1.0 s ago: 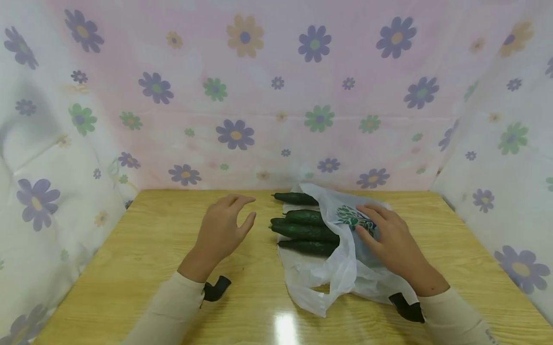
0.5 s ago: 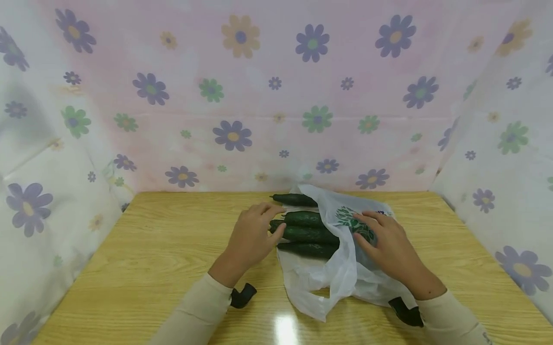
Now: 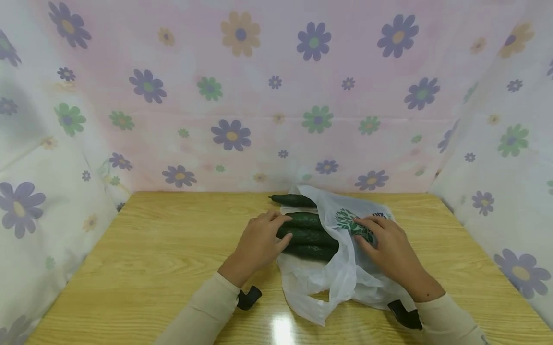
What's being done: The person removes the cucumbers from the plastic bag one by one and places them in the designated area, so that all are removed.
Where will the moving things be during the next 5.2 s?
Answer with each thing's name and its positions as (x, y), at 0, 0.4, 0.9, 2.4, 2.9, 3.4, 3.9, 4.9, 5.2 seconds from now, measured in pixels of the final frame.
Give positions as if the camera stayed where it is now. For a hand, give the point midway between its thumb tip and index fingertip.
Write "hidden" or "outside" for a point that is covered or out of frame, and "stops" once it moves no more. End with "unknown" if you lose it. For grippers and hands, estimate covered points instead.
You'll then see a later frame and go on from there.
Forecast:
left hand: (298, 229) (297, 231) (297, 235) (314, 243) (317, 244) (317, 244) (314, 243) (308, 239) (301, 237)

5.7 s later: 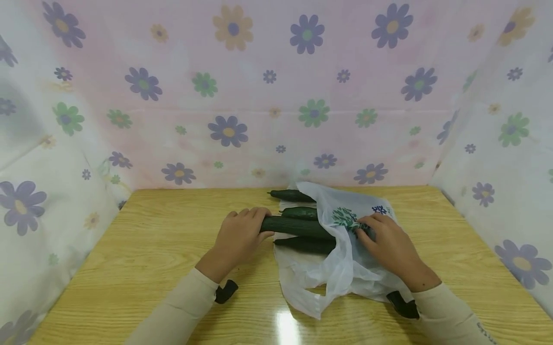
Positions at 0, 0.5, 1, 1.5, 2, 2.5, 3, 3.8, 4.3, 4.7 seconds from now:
long dark green cucumber: (296, 227) (270, 223) (246, 219) (230, 217) (218, 217) (209, 219) (200, 218) (188, 221) stops
left hand: (277, 225) (251, 222) (227, 219) (211, 218) (199, 218) (187, 219) (179, 217) (168, 222) stops

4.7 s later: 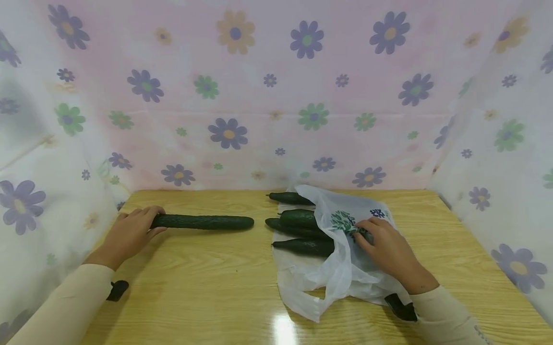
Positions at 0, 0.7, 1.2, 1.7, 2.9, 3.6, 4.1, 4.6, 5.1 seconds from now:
left hand: (169, 223) (172, 223) (175, 225) (183, 223) (231, 216) (255, 219) (271, 218) (285, 217) (300, 218)

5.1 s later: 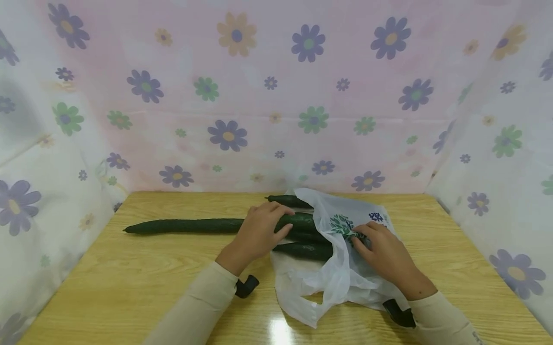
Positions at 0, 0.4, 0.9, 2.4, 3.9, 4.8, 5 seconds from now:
shorter dark green cucumber: (307, 222) (308, 222) (309, 222) (312, 230) (313, 232) (315, 237) (316, 236)
left hand: (298, 222) (306, 221) (313, 221) (315, 231) (313, 231) (318, 237) (318, 237)

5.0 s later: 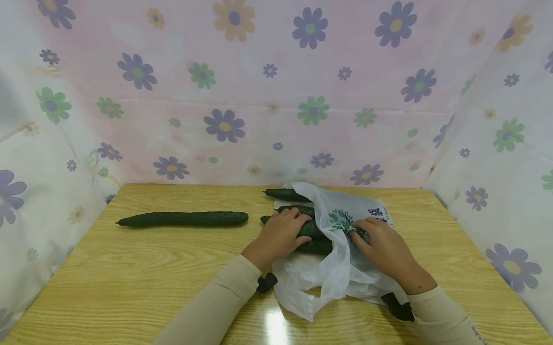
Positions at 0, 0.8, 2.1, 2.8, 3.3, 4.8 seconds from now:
shorter dark green cucumber: (314, 230) (311, 225) (298, 205) (276, 187) (250, 181) (200, 196)
left hand: (317, 230) (312, 223) (291, 206) (255, 194) (226, 189) (186, 199)

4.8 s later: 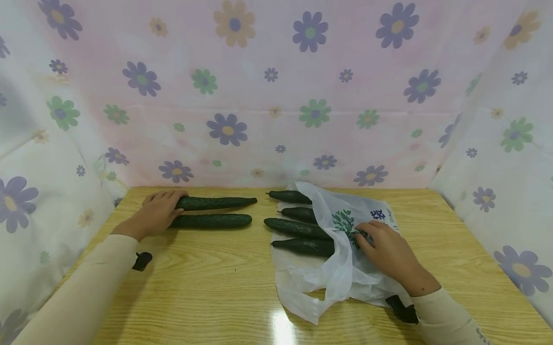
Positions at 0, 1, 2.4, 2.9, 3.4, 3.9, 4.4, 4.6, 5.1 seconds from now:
left hand: (191, 202) (190, 204) (213, 201) (242, 203) (267, 210) (289, 212) (300, 219) (300, 222) (299, 226)

